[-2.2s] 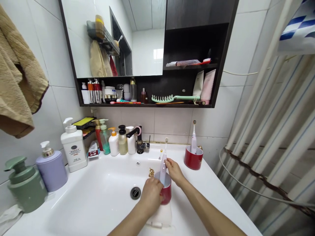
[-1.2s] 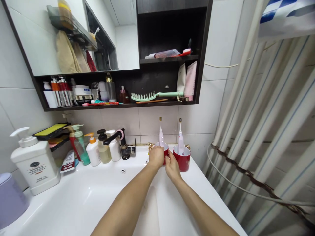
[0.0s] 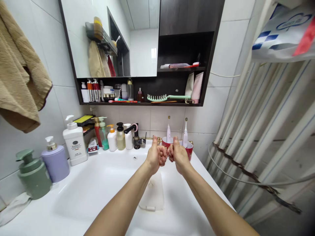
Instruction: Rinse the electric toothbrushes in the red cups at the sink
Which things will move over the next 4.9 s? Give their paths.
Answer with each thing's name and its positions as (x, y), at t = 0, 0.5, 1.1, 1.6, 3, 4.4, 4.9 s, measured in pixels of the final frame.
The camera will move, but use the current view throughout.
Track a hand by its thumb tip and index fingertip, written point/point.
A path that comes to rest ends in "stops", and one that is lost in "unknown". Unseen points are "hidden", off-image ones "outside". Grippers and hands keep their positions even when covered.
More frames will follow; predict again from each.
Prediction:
red cup with gold ornament: (188, 151) (185, 152) (158, 177) (160, 179) (156, 174) stops
Hello Kitty electric toothbrush: (185, 138) (185, 138) (161, 161) (164, 161) (151, 182) (158, 174) (161, 169)
white toothbrush head with yellow bristles: (186, 123) (187, 122) (158, 140) (146, 127) (144, 150) (149, 149) (153, 147)
left hand: (153, 137)/(163, 154) (162, 159)/(165, 171) (164, 159)/(160, 155) (158, 149)/(155, 148) (148, 156)/(149, 159) (150, 150)/(150, 152) (151, 148)/(151, 148)
right hand: (175, 139)/(174, 153) (185, 149)/(187, 150) (157, 179)/(158, 174) (157, 183)/(158, 178) (151, 180)/(151, 187) (156, 173)/(155, 178) (159, 172)/(156, 178)

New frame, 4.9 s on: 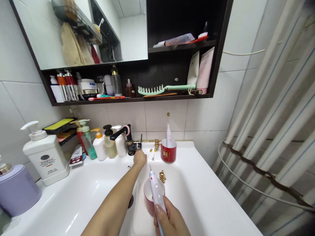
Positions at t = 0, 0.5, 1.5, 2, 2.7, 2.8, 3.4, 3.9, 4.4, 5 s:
red cup with gold ornament: (151, 196) (151, 196) (151, 196) (151, 196) (151, 196) (151, 196) (151, 196) (151, 196) (151, 196) (153, 208)
Hello Kitty electric toothbrush: (157, 199) (165, 194) (152, 215) (147, 220) (151, 215) (150, 217) (146, 222) (147, 222) (145, 227) (161, 190)
white toothbrush head with yellow bristles: (155, 154) (149, 156) (134, 160) (134, 163) (139, 162) (138, 162) (137, 160) (137, 161) (136, 160) (156, 148)
left hand: (147, 154)/(147, 155) (167, 150)/(169, 148) (139, 163)/(140, 168) (138, 168)/(136, 174) (144, 171)/(142, 175) (144, 170)/(142, 175) (142, 169)/(142, 173) (142, 169)/(144, 173) (142, 169)/(145, 170) (151, 212)/(157, 204)
right hand: (155, 201)/(152, 206) (163, 195)/(157, 199) (149, 214)/(150, 224) (144, 220)/(144, 225) (145, 216)/(145, 213) (144, 216)/(144, 214) (142, 215)/(142, 224) (142, 217)/(142, 224) (143, 210)/(143, 222) unknown

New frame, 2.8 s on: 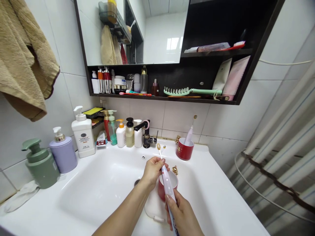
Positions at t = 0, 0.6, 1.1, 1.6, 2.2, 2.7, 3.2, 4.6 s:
red cup with gold ornament: (185, 149) (185, 149) (185, 149) (185, 149) (185, 149) (185, 149) (185, 149) (168, 190)
red cup with gold ornament: (168, 186) (168, 186) (168, 186) (168, 186) (169, 192) (186, 191) (214, 166) (207, 158)
pink and blue electric toothbrush: (189, 136) (189, 136) (189, 136) (189, 136) (189, 136) (189, 136) (189, 136) (171, 168)
Hello Kitty electric toothbrush: (169, 195) (167, 196) (168, 197) (167, 199) (179, 177) (185, 165) (213, 146) (209, 143)
white toothbrush head with yellow bristles: (160, 152) (160, 150) (160, 150) (160, 149) (176, 143) (188, 138) (217, 125) (210, 124)
white toothbrush head with yellow bristles: (194, 120) (194, 120) (194, 120) (194, 120) (194, 120) (194, 120) (194, 120) (175, 146)
left hand: (166, 159)/(163, 162) (165, 157)/(164, 161) (165, 157)/(166, 160) (165, 157)/(167, 159) (167, 194)/(172, 189) (184, 191)/(186, 190) (213, 162)/(215, 164) (166, 193)/(169, 192)

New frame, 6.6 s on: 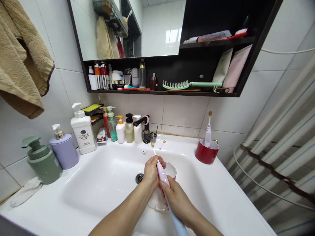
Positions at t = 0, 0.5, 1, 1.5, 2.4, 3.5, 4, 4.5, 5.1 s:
red cup with gold ornament: (170, 173) (170, 173) (170, 173) (170, 173) (170, 173) (170, 173) (170, 173) (170, 173) (169, 181)
pink and blue electric toothbrush: (169, 195) (169, 196) (180, 193) (178, 179) (170, 190) (172, 191) (174, 192) (175, 194) (170, 161)
white toothbrush head with yellow bristles: (163, 144) (163, 144) (163, 144) (163, 144) (153, 149) (159, 149) (162, 149) (162, 149) (171, 134)
white toothbrush head with yellow bristles: (154, 149) (153, 151) (159, 140) (162, 142) (166, 144) stops
left hand: (158, 156)/(160, 158) (157, 157)/(159, 159) (163, 146)/(166, 146) (171, 147)/(170, 145) (159, 152)/(157, 155) (165, 156)/(166, 159) (168, 156)/(168, 160) (167, 155)/(169, 158) (165, 187)/(169, 184)
right hand: (162, 180)/(161, 187) (161, 181)/(160, 187) (172, 176)/(170, 182) (175, 170)/(173, 178) (164, 183)/(163, 187) (166, 181)/(165, 187) (168, 178)/(169, 188) (169, 176)/(169, 187) (167, 156)/(166, 157)

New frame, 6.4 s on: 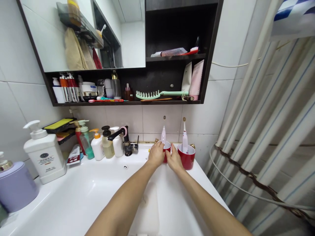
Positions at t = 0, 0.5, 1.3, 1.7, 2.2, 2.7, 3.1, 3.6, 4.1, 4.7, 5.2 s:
red cup with gold ornament: (187, 157) (187, 157) (184, 161) (163, 196) (140, 203) (140, 198) stops
Hello Kitty electric toothbrush: (185, 142) (185, 143) (185, 144) (170, 170) (136, 179) (144, 195) (145, 215) (141, 217) (145, 210) (150, 194) (153, 194)
white toothbrush head with yellow bristles: (184, 123) (184, 123) (184, 123) (174, 139) (133, 150) (128, 150) (130, 161) (125, 164) (133, 163) (143, 153) (142, 153)
left hand: (164, 153)/(167, 148) (164, 150)/(145, 126) (151, 167)/(155, 183) (160, 178)/(156, 166) (135, 176)/(135, 170) (135, 175)/(134, 173) (132, 172)/(135, 173) (128, 170)/(127, 172) (135, 170)/(137, 173) (143, 156)/(143, 156) (145, 158)/(146, 158)
right hand: (167, 151)/(170, 143) (173, 148)/(183, 128) (182, 158)/(185, 159) (163, 196)/(165, 196) (139, 207)/(140, 210) unknown

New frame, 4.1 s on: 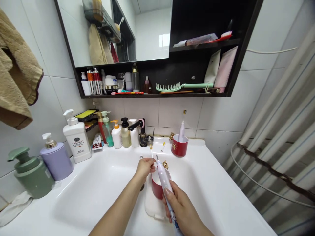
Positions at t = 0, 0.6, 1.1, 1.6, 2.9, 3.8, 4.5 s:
Hello Kitty electric toothbrush: (168, 193) (172, 179) (175, 180) (165, 191) (164, 194) (168, 192) (165, 194)
white toothbrush head with yellow bristles: (152, 152) (159, 145) stops
white toothbrush head with yellow bristles: (163, 146) (163, 146) (163, 146) (145, 149) (152, 147) (154, 146) (151, 147)
left hand: (155, 158)/(156, 161) (160, 148)/(159, 148) (162, 149)/(164, 150) (151, 150)/(150, 155) (155, 150)/(158, 158) (150, 149)/(153, 150) (154, 152)/(154, 153)
right hand: (166, 187)/(161, 185) (171, 177)/(165, 174) (173, 176)/(168, 173) (163, 189)/(159, 186) (161, 189)/(160, 193) (166, 183)/(164, 192) (163, 187)/(161, 195)

